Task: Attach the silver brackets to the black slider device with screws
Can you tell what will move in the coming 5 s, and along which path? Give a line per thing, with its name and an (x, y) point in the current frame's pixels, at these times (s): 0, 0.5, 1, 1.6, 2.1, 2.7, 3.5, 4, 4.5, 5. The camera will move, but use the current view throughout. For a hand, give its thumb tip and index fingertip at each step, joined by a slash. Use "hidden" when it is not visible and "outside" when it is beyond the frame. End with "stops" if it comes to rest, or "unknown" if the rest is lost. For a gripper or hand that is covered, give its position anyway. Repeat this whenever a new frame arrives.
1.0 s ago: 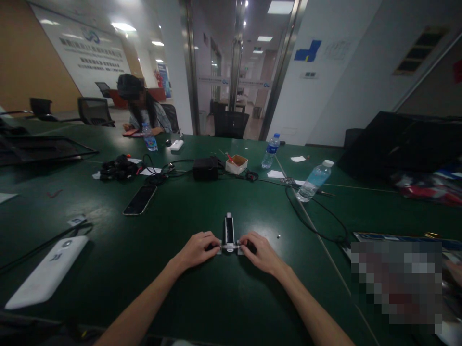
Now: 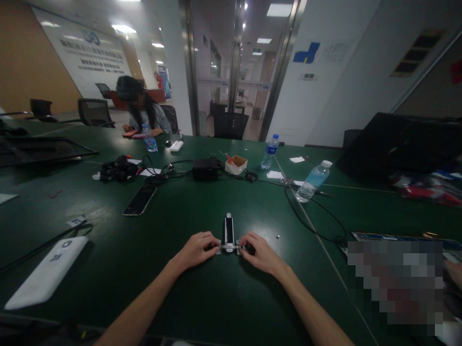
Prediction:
left hand: (217, 249)/(219, 247) (217, 249)/(219, 247) (218, 249)/(218, 248) (218, 248)/(218, 248) (217, 248)/(218, 248) (216, 248)/(217, 248) (235, 266)/(231, 259) (228, 260)/(230, 259) (216, 249)/(218, 246) (218, 249)/(219, 247)
right hand: (243, 250)/(241, 249) (242, 249)/(239, 247) (241, 249)/(239, 247) (242, 249)/(240, 247) (241, 248)/(239, 248) (277, 233)/(273, 232) (235, 254)/(238, 250) (233, 258)/(239, 252) (242, 249)/(241, 247) (242, 250)/(240, 248)

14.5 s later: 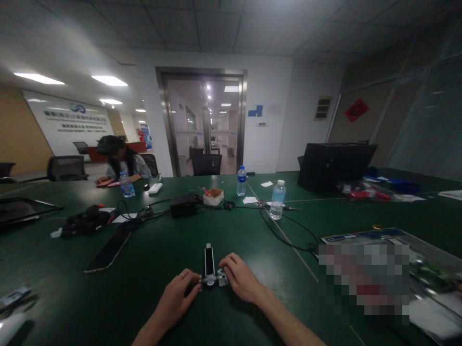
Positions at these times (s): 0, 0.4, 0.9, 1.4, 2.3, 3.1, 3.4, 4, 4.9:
black and silver slider device: (209, 263) (208, 264) (231, 240) (263, 233) (250, 219) (249, 217) stops
silver metal bracket: (199, 284) (197, 286) (220, 232) hidden hidden hidden hidden hidden hidden
silver metal bracket: (222, 279) (222, 279) (220, 252) (252, 230) (246, 219) hidden hidden hidden hidden
left hand: (197, 286)/(202, 282) (196, 284)/(199, 280) (188, 272)/(190, 267) (189, 271)/(192, 268) (200, 274)/(205, 273) stops
right hand: (225, 267)/(219, 267) (221, 266)/(203, 257) (235, 245)/(235, 241) (262, 236)/(269, 233) (251, 219)/(247, 216) (250, 215)/(247, 211) stops

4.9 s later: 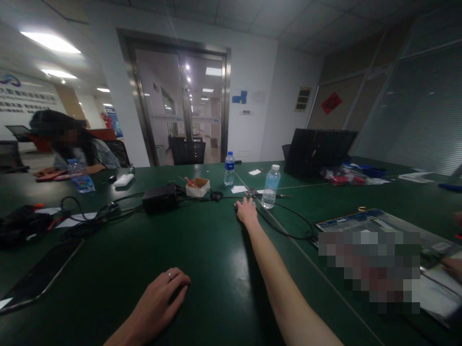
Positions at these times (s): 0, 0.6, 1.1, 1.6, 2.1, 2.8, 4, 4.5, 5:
left hand: (182, 288)/(192, 285) (181, 288)/(191, 285) (180, 291)/(188, 290) (180, 292)/(188, 289) (174, 293)/(194, 270) (166, 296)/(194, 268) (159, 295)/(193, 260) (156, 289)/(187, 254) (160, 288)/(188, 256)
right hand: (241, 206)/(238, 204) (241, 206)/(237, 203) (241, 207)/(237, 201) (241, 208)/(237, 202) (241, 208)/(237, 202) (241, 208)/(238, 203) (241, 207)/(238, 203) (242, 205)/(250, 200) (240, 206)/(252, 202)

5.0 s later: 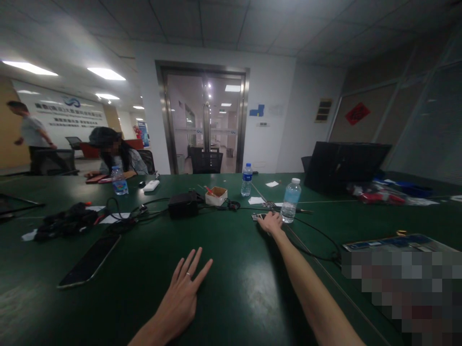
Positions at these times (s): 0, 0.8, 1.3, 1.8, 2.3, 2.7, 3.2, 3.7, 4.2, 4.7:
left hand: (183, 288)/(210, 260) (184, 291)/(210, 262) (186, 293)/(210, 262) (186, 295)/(210, 262) (188, 294)/(210, 264) (188, 294)/(209, 263) (193, 296)/(211, 274) (197, 293)/(211, 274) (197, 293)/(212, 274) unknown
right hand: (258, 217)/(270, 214) (259, 218)/(272, 214) (260, 218)/(271, 214) (260, 218)/(273, 215) (259, 218)/(271, 216) (260, 219)/(272, 216) (263, 226)/(267, 225) (263, 226)/(266, 226) (266, 225)/(266, 217) (263, 222)/(266, 218)

